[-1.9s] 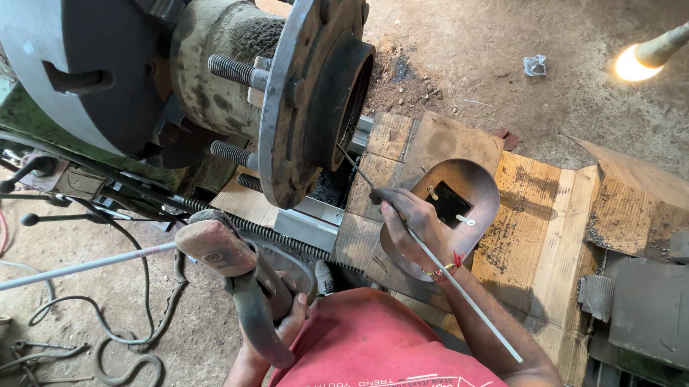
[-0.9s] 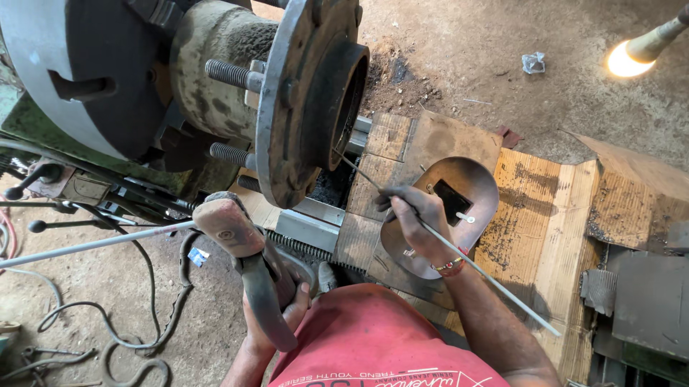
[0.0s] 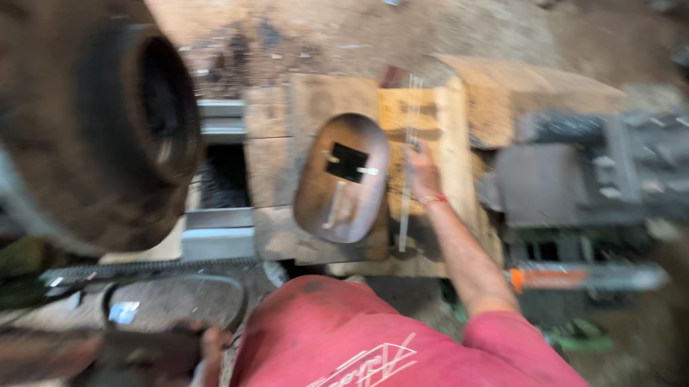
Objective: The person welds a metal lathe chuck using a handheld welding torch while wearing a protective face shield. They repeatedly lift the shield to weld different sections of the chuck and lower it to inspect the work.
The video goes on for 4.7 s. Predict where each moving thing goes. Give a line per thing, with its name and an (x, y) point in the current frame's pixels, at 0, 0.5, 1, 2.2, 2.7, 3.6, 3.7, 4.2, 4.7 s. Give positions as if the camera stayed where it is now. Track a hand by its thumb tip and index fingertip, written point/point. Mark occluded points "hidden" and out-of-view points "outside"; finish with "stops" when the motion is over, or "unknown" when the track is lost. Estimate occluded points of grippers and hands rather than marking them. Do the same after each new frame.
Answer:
brown handheld welding face shield: (341, 178) (341, 178) (341, 178) (352, 176) (343, 180) (187, 327) (147, 333) outside (57, 268)
welding electrode holder with bent electrode: (102, 355) (263, 257) (440, 177) (496, 215) (469, 219) (391, 181) (385, 181) (364, 185) (356, 183)
thin straight welding rod: (409, 167) (408, 179) (385, 173) stops
left hand: (218, 332)/(206, 331) (287, 292)/(267, 272) (393, 238)/(390, 191) (358, 193)/(343, 188) (347, 183)/(337, 194) (198, 344)/(197, 348) (168, 354)/(183, 350) (96, 364)/(131, 330) (155, 325)/(188, 334)
right hand: (406, 149)/(410, 142) (408, 168)/(410, 155) (409, 239)/(409, 180) (438, 257)/(488, 193) (419, 267)/(469, 194) (363, 232)/(418, 149) (357, 233)/(409, 148) (341, 231)/(388, 150) (335, 231)/(376, 148)

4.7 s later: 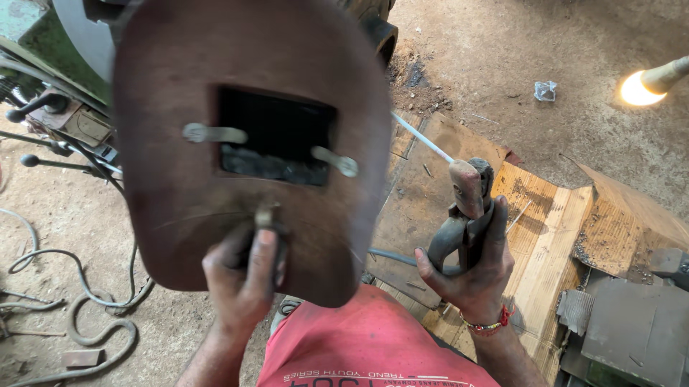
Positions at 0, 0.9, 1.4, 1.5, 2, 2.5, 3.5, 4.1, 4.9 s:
brown handheld welding face shield: (253, 151) (373, 181) (367, 179) (367, 180) (360, 183) (366, 182) stops
welding electrode holder with bent electrode: (466, 220) (468, 266) stops
left hand: (270, 231)/(279, 255) (335, 264)/(328, 266) (333, 261)/(318, 269) (332, 262)/(317, 270) (326, 261)/(313, 271) (330, 261)/(312, 271) stops
right hand: (420, 252)/(507, 199) (421, 249)/(479, 214) (418, 256)/(494, 203) (419, 255)/(493, 203) (414, 258)/(494, 203) (414, 258)/(485, 208) (415, 261)/(477, 210) (415, 260)/(485, 207) (415, 258)/(469, 215)

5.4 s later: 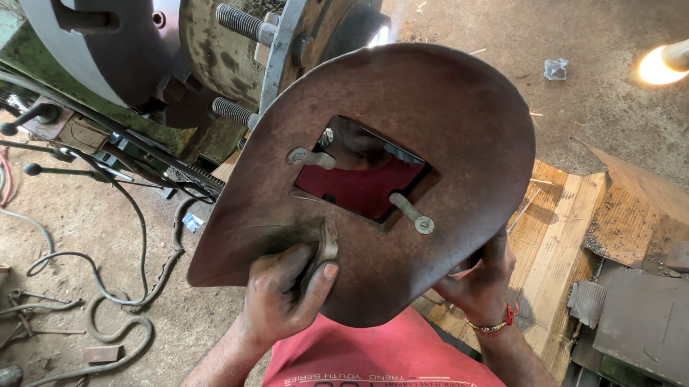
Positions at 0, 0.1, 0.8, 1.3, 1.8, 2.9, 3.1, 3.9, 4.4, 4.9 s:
left hand: (330, 267)/(319, 272) (330, 267)/(320, 270) (331, 266)/(318, 272) (329, 266)/(313, 274) (327, 266)/(312, 276) (325, 264)/(304, 278) stops
right hand: (415, 257)/(478, 206) (415, 260)/(475, 209) (417, 258)/(472, 211) (414, 257)/(483, 200) (414, 259)/(489, 198) (413, 261)/(496, 196) (411, 257)/(490, 192) stops

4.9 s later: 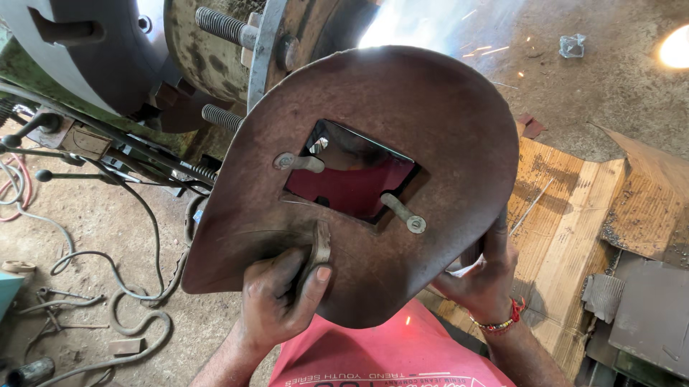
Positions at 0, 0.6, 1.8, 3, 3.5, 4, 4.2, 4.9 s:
brown handheld welding face shield: (352, 188) (351, 188) (356, 186) (436, 213) (430, 206) stops
welding electrode holder with bent electrode: (469, 256) (469, 255) (471, 253) (576, 324) (516, 291) (505, 291) (508, 279) (505, 266)
large round lathe chuck: (93, 56) (93, 56) (93, 56) (93, 56) (93, 56) (118, 0) outside outside
left hand: (324, 268)/(306, 281) (324, 266)/(300, 285) (325, 265)/(308, 280) (430, 226)/(420, 225) unknown
right hand: (416, 259)/(493, 190) (416, 258)/(492, 188) (419, 255)/(486, 189) (509, 329)/(567, 311) (457, 300)/(530, 283) (447, 299)/(515, 275) (449, 291)/(511, 268) (451, 280)/(507, 255)

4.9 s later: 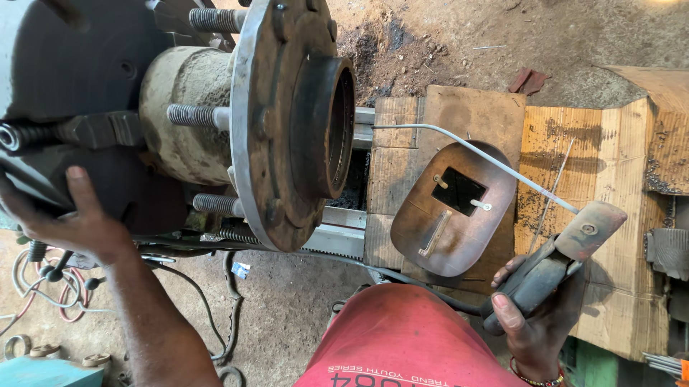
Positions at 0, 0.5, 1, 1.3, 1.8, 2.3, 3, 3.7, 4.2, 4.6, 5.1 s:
welding electrode holder with bent electrode: (552, 263) (549, 261) (546, 257) (542, 259) (547, 266) (593, 320) (330, 306) (257, 315) (200, 301) (192, 292) (178, 303)
thin straight welding rod: (551, 196) (551, 196) (551, 196) (551, 196) (551, 196) (551, 196) (535, 215) (650, 222) (479, 289) (457, 270) (501, 256)
large round lathe chuck: (86, 118) (83, 126) (81, 126) (82, 127) (85, 127) hidden hidden (121, 208) stops
metal wheel hub with studs: (253, 123) (254, 124) (256, 120) (256, 119) (258, 115) (268, 125) stops
left hand: (82, 175)/outside (90, 187)/(10, 185) (92, 185)/(20, 182) (95, 188)/(24, 188) (99, 192)/(25, 196) (449, 327)/(461, 285) (412, 331)/(401, 319) (331, 318)/(317, 315) (292, 306)/(281, 299) (281, 305)/(270, 297) (274, 306)/(260, 300)
right hand: (498, 293)/(550, 250) (494, 293)/(542, 249) (495, 291)/(540, 246) (491, 291)/(535, 247) (491, 293)/(539, 250) (538, 368)/(565, 291) (527, 226)/(524, 196) (650, 189)/(636, 187) (423, 227)/(407, 212) (432, 210)/(417, 196) (476, 207)/(466, 194)

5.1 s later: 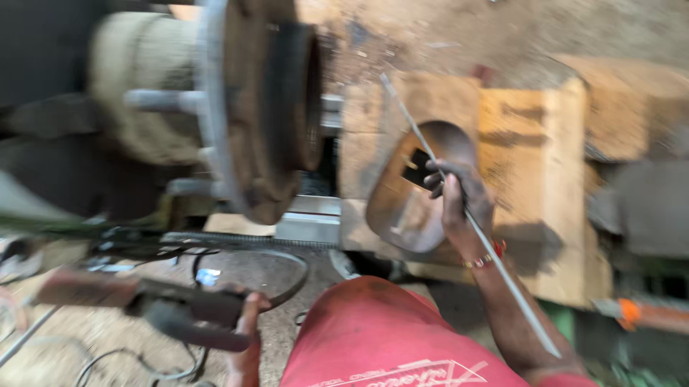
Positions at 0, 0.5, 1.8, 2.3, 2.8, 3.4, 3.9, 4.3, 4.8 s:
brown handheld welding face shield: (418, 187) (418, 187) (418, 187) (418, 181) (368, 201) (374, 184) (440, 174) (421, 188) (168, 296)
welding electrode holder with bent electrode: (145, 301) (215, 314) (613, 211) (626, 211) (565, 172) (576, 154) (671, 189) (620, 191) (498, 165)
thin straight welding rod: (468, 215) (502, 199) (507, 217) stops
left hand: (252, 296)/(236, 291) (296, 298)/(281, 296) (445, 201)/(454, 198) (427, 175)/(410, 186) (372, 214)/(366, 221) (379, 198)/(371, 204) (428, 201)/(409, 196) (400, 228)/(385, 217) (258, 325)/(277, 306)
right hand: (443, 176)/(433, 164) (494, 188)/(491, 180) (575, 271)/(553, 204) (566, 271)/(577, 205) (518, 238)/(535, 171) (580, 143)/(561, 138) (677, 204)/(647, 159) (616, 204)/(626, 152) (459, 217)/(509, 151)

